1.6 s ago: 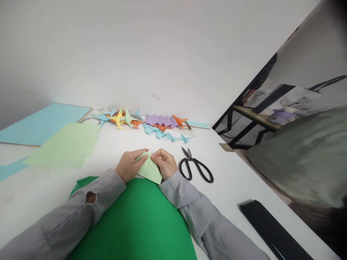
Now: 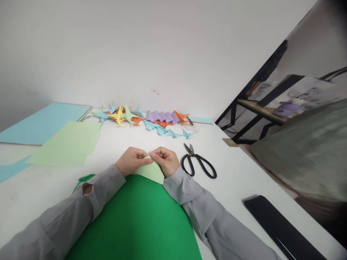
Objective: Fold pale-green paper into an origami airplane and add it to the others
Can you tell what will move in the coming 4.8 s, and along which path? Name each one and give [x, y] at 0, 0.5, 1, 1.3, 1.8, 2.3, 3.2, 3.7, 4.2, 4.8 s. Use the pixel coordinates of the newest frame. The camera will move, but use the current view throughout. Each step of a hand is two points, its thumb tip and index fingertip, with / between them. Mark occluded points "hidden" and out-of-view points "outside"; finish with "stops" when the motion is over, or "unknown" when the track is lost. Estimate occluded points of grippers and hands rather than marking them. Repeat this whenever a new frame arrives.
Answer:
folded pale-green paper: [150, 170] [150, 170] [152, 168] [149, 167] [149, 167] [149, 169] [151, 170] [149, 179] stops
left hand: [154, 162]/[149, 164] [154, 158]/[148, 165] [154, 157]/[145, 165] [151, 151]/[143, 162] [151, 156]/[145, 164] [150, 156]/[140, 162] [153, 164]/[151, 166] [152, 171]/[147, 173] [154, 168]/[142, 170] [154, 167]/[149, 172]
right hand: [149, 154]/[153, 157] [150, 154]/[154, 157] [153, 150]/[154, 157] [152, 153]/[153, 157] [152, 153]/[153, 157] [150, 154]/[153, 159] [154, 149]/[157, 160] [149, 156]/[157, 168] [145, 159]/[155, 168] [147, 158]/[158, 168]

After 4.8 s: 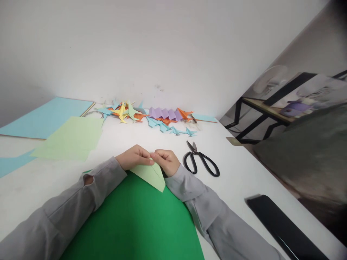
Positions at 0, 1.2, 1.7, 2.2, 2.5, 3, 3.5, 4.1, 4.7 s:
folded pale-green paper: [151, 175] [153, 175] [154, 172] [155, 169] [155, 168] [156, 165] [155, 169] [153, 169] [151, 167]
left hand: [156, 163]/[151, 167] [157, 160]/[146, 165] [157, 157]/[144, 166] [156, 156]/[141, 164] [154, 159]/[135, 157] [146, 137]/[135, 156] [155, 159]/[137, 160] [155, 157]/[149, 159] [153, 156]/[148, 157]
right hand: [150, 154]/[160, 164] [152, 155]/[157, 164] [154, 151]/[160, 161] [157, 149]/[163, 159] [157, 148]/[162, 158] [160, 147]/[164, 157] [156, 150]/[162, 160] [152, 153]/[160, 162] [152, 156]/[157, 161]

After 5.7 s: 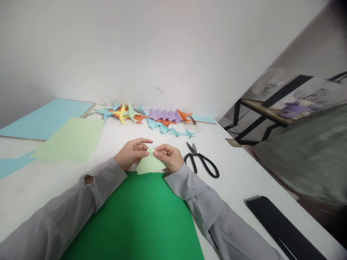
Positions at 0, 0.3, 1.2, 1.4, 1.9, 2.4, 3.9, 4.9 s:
folded pale-green paper: [150, 162] [151, 160] [154, 158] [154, 157] [154, 153] [155, 155] [161, 151] [160, 159]
left hand: [152, 153]/[153, 144] [152, 152]/[149, 146] [150, 150]/[150, 148] [150, 148]/[151, 149] [152, 151]/[150, 143] [153, 152]/[150, 146] [154, 151]/[152, 151] [156, 156]/[151, 161]
right hand: [153, 153]/[156, 153] [153, 152]/[157, 150] [152, 154]/[151, 148] [153, 155]/[152, 149] [154, 152]/[155, 150] [155, 150]/[157, 152] [153, 152]/[152, 150] [159, 145]/[158, 156]

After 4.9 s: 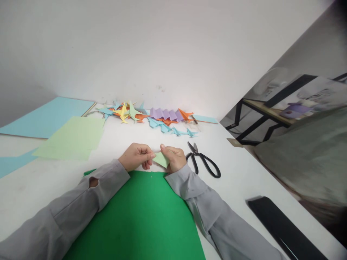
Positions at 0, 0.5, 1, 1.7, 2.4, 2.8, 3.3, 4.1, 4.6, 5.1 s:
folded pale-green paper: [161, 159] [162, 156] [162, 153] [164, 152] [165, 155] [165, 152] [164, 153] [161, 159] stops
left hand: [158, 156]/[152, 160] [157, 154]/[151, 157] [157, 155]/[150, 156] [157, 154]/[154, 154] [157, 159]/[153, 160] [150, 144]/[150, 150] [156, 154]/[150, 156] [157, 158]/[151, 160] [156, 154]/[151, 159] [156, 159]/[153, 163]
right hand: [160, 144]/[160, 155] [153, 153]/[156, 154] [154, 152]/[155, 152] [156, 150]/[157, 151] [154, 157]/[156, 157] [158, 148]/[158, 151] [153, 152]/[156, 153] [158, 145]/[156, 157] [162, 143]/[155, 151] [153, 154]/[155, 155]

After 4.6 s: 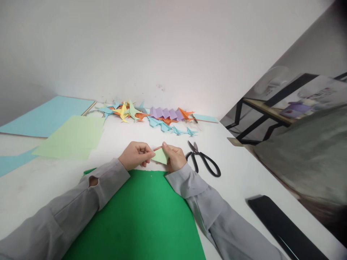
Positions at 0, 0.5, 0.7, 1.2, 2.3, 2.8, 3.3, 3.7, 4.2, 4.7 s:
folded pale-green paper: [160, 155] [162, 156] [161, 157] [162, 157] [159, 146] [156, 143] [156, 144] [154, 141] [158, 146] [154, 147]
left hand: [156, 154]/[151, 158] [156, 158]/[153, 162] [157, 159]/[154, 163] [157, 158]/[154, 163] [157, 152]/[152, 157] [155, 149]/[149, 157] [154, 150]/[150, 157] [153, 146]/[149, 154] [157, 153]/[153, 159] [160, 155]/[150, 159]
right hand: [162, 142]/[155, 150] [153, 153]/[155, 154] [153, 153]/[156, 156] [153, 153]/[160, 155] [154, 151]/[155, 157] [160, 143]/[158, 156] [156, 146]/[155, 154] [164, 141]/[158, 153] [156, 147]/[156, 161] [153, 150]/[153, 163]

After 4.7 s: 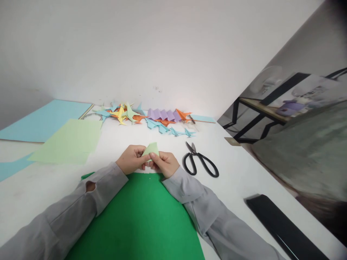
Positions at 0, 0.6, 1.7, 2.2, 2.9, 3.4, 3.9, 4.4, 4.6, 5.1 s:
folded pale-green paper: [151, 150] [153, 145] [158, 150] [158, 149] [160, 149] [161, 149] [161, 149] [160, 149] [161, 148] [157, 144]
left hand: [158, 158]/[148, 162] [155, 152]/[141, 157] [152, 154]/[149, 163] [152, 153]/[148, 160] [157, 160]/[148, 165] [156, 161]/[145, 167] [157, 161]/[147, 167] [158, 158]/[151, 165] [157, 155]/[150, 164] [149, 146]/[147, 155]
right hand: [150, 153]/[151, 166] [155, 147]/[161, 166] [153, 151]/[153, 167] [150, 152]/[159, 168] [151, 153]/[156, 163] [153, 152]/[160, 167] [153, 152]/[159, 166] [154, 152]/[156, 165] [155, 150]/[155, 163] [158, 147]/[154, 159]

